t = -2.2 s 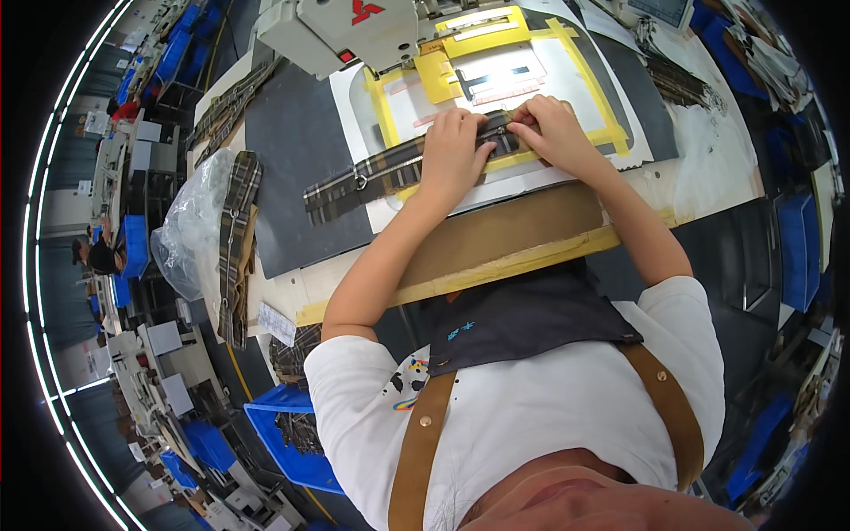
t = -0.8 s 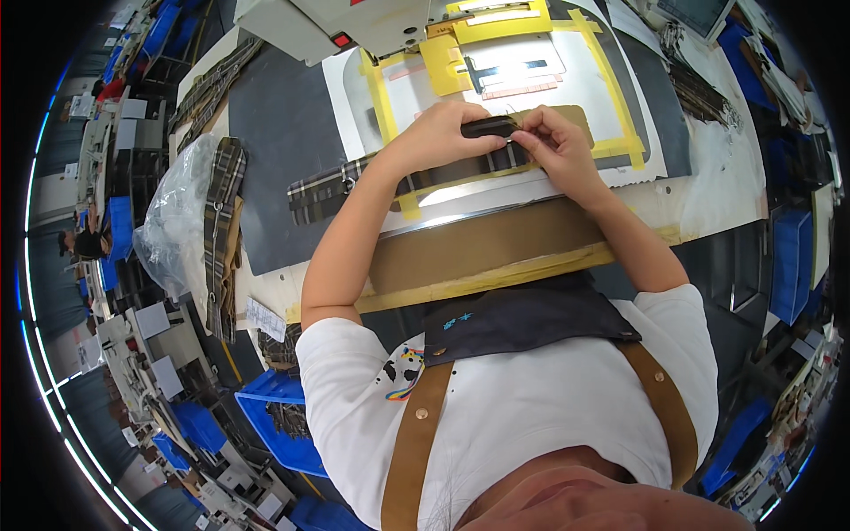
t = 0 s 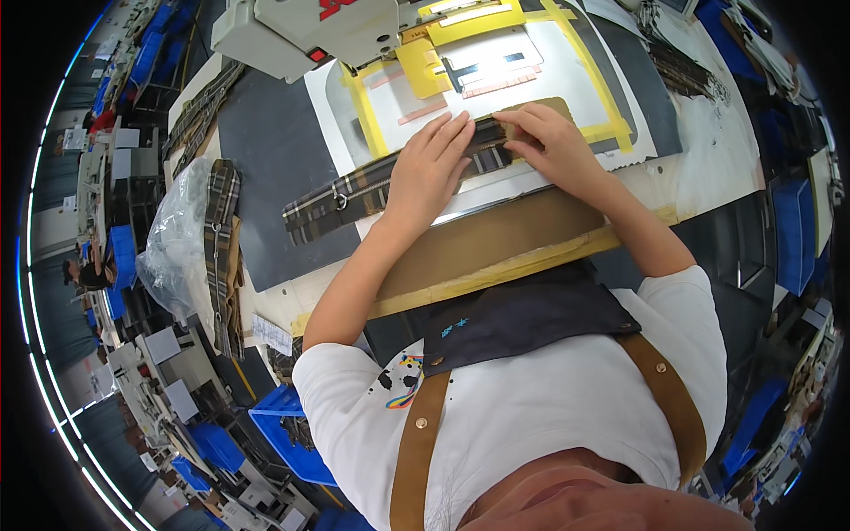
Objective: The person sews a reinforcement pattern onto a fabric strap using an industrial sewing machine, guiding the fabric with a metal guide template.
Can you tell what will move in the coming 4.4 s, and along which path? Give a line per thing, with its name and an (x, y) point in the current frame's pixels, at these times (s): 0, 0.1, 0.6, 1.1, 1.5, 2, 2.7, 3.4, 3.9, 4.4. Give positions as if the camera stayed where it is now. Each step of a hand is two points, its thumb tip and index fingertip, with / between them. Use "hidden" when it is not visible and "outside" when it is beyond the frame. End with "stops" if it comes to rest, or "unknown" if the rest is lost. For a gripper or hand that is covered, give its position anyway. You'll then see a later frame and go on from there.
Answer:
plaid fabric strap with metal ring: (396, 182) (395, 181) (396, 181) (395, 177) (396, 180) (389, 183) (336, 183) (334, 175) (337, 181) (344, 176)
brown reinforcement patch: (534, 117) (534, 116) (513, 125) (522, 120) (522, 118) (522, 120) (446, 126) (440, 131) (433, 136) (434, 139)
left hand: (466, 163)/(475, 123) (464, 161)/(478, 126) (464, 158)/(462, 114) (453, 155)/(440, 133) (445, 168)/(436, 158) (454, 175)/(469, 141) (382, 181)/(395, 148) (389, 152)/(379, 143) (390, 163)/(386, 149) (393, 167)/(396, 151)
right hand: (513, 142)/(502, 115) (510, 147)/(496, 118) (498, 147)/(507, 127) (477, 144)/(481, 139) (480, 142)/(485, 144) (502, 154)/(492, 123) (471, 183)/(445, 129) (481, 95)/(480, 86) (471, 119)/(471, 108) (456, 120)/(458, 116)

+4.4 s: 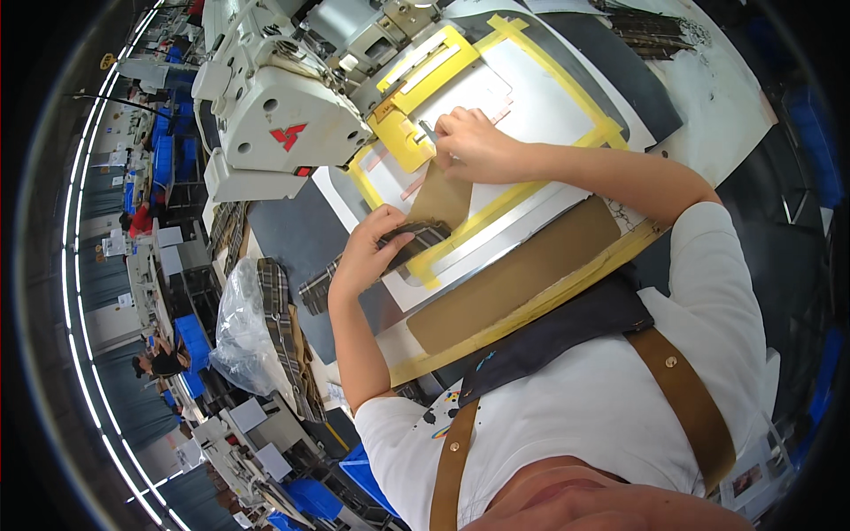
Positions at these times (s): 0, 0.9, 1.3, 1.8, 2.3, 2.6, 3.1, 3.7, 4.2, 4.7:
plaid fabric strap with metal ring: (369, 258) (361, 250) (348, 240) (336, 234) stops
brown reinforcement patch: (440, 199) (434, 182) (409, 170) (402, 176) (398, 171) (401, 170) (408, 170) (409, 172) (403, 166) (398, 167)
left hand: (411, 237)/(408, 222) (396, 205)/(380, 206) (379, 211)/(353, 190) (364, 223)/(359, 196) (372, 216)/(356, 187) (423, 199)/(411, 168) (424, 204)/(408, 169) (436, 202)/(412, 165) (452, 200)/(430, 158) (451, 197)/(427, 156)
right hand: (455, 174)/(456, 169) (473, 147)/(483, 146) (464, 132)/(446, 119) (472, 137)/(440, 139) (467, 145)/(442, 138) (471, 147)/(441, 147) (479, 125)/(447, 124) (475, 139)/(451, 146) stops

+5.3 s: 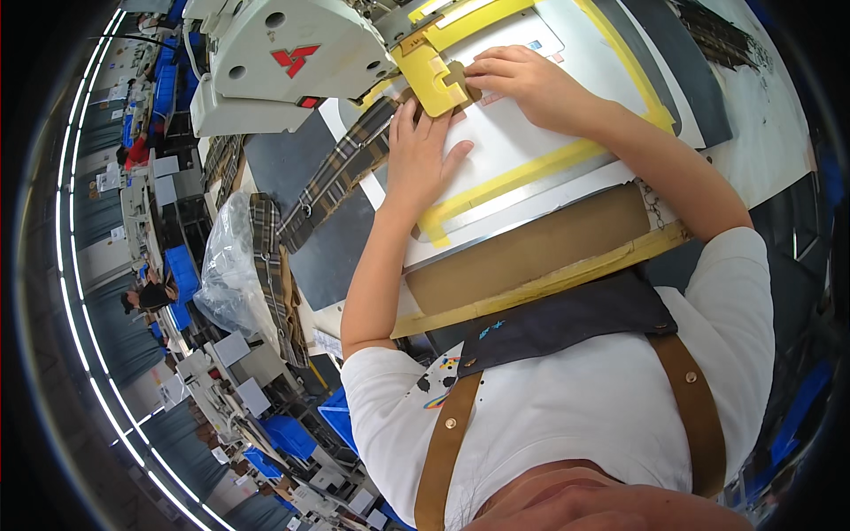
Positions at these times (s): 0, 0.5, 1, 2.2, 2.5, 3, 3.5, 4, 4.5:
plaid fabric strap with metal ring: (344, 167) (336, 177) (338, 182) (354, 170) (359, 163) (358, 170) (373, 167) (383, 147) (384, 141)
brown reinforcement patch: (430, 112) (417, 117) (408, 121) (400, 122) stops
left hand: (474, 145)/(453, 103) (381, 143)/(366, 123) (351, 142)/(345, 140) (373, 128)/(374, 122) (378, 128)/(380, 123) (387, 133)/(389, 130) (386, 135)/(379, 143) (388, 120)/(377, 121) (386, 111)/(374, 118)
right hand: (507, 86)/(474, 81) (501, 88)/(467, 87) (510, 88)/(476, 86) (420, 199)/(408, 162) (469, 142)/(463, 132) (427, 140)/(442, 140) (460, 131)/(466, 142) (487, 83)/(478, 79) (508, 72)/(478, 62)

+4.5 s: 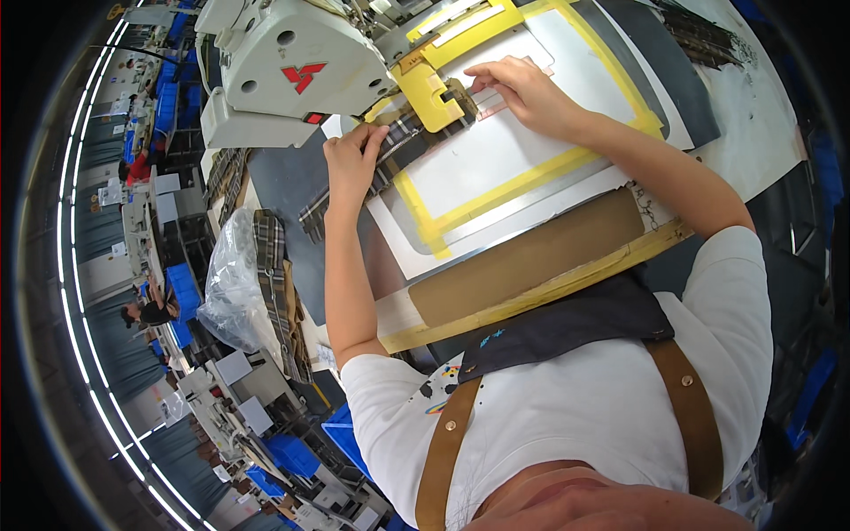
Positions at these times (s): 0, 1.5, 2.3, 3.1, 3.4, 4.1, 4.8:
plaid fabric strap with metal ring: (385, 157) (363, 175) (369, 161) (373, 159) (376, 157) stops
left hand: (386, 128)/(375, 135) (329, 186)/(326, 203) (320, 188)/(320, 186) (403, 155)/(399, 123) (399, 148)/(403, 115) (407, 152)/(409, 122) (422, 153)/(418, 125)
right hand: (502, 87)/(473, 78) (504, 108)/(472, 104) (497, 111)/(465, 107) (501, 112)/(471, 106) (501, 115)/(474, 116) (499, 116)/(476, 120) (500, 114)/(476, 108)

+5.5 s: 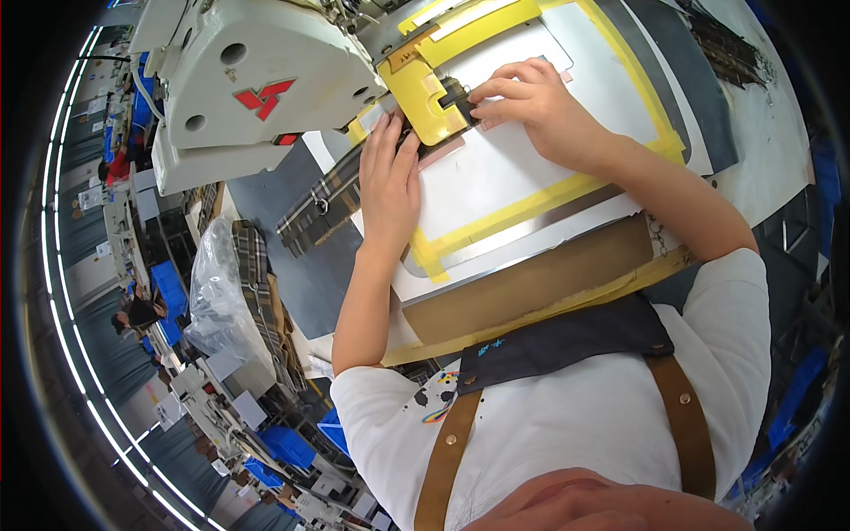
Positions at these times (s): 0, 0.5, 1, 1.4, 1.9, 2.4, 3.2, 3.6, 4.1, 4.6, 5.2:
left hand: (412, 161)/(417, 129) (413, 160)/(419, 127) (413, 159)/(417, 128) (435, 165)/(429, 138) (433, 171)/(426, 134) (441, 174)/(426, 135) (445, 175)/(426, 139) (445, 171)/(425, 138) (446, 171)/(425, 138) (440, 176)/(437, 151) (437, 173)/(436, 149)
right hand: (512, 113)/(484, 113) (519, 106)/(488, 109) (518, 110)/(490, 112) (506, 101)/(483, 99) (488, 127)/(464, 107) (490, 132)/(465, 107) (495, 96)/(465, 83) (496, 84)/(468, 81) (494, 110)/(463, 84) (486, 112)/(464, 86) (487, 118)/(461, 86)

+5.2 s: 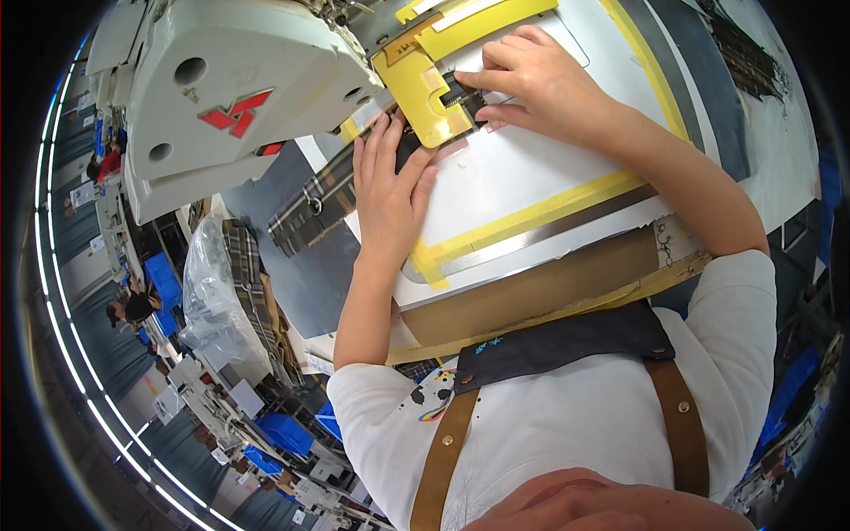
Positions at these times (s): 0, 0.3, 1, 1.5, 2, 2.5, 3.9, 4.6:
left hand: (436, 170)/(435, 145) (409, 162)/(423, 139) (412, 170)/(428, 138) (456, 168)/(431, 131) (456, 172)/(449, 148) (456, 166)/(445, 140) (424, 175)/(411, 137) (422, 169)/(411, 134)
right hand: (491, 113)/(464, 78) (492, 113)/(463, 77) (492, 115)/(463, 79) (491, 118)/(463, 81) (493, 122)/(463, 82) (493, 121)/(461, 86) (506, 107)/(481, 96) (508, 103)/(479, 94)

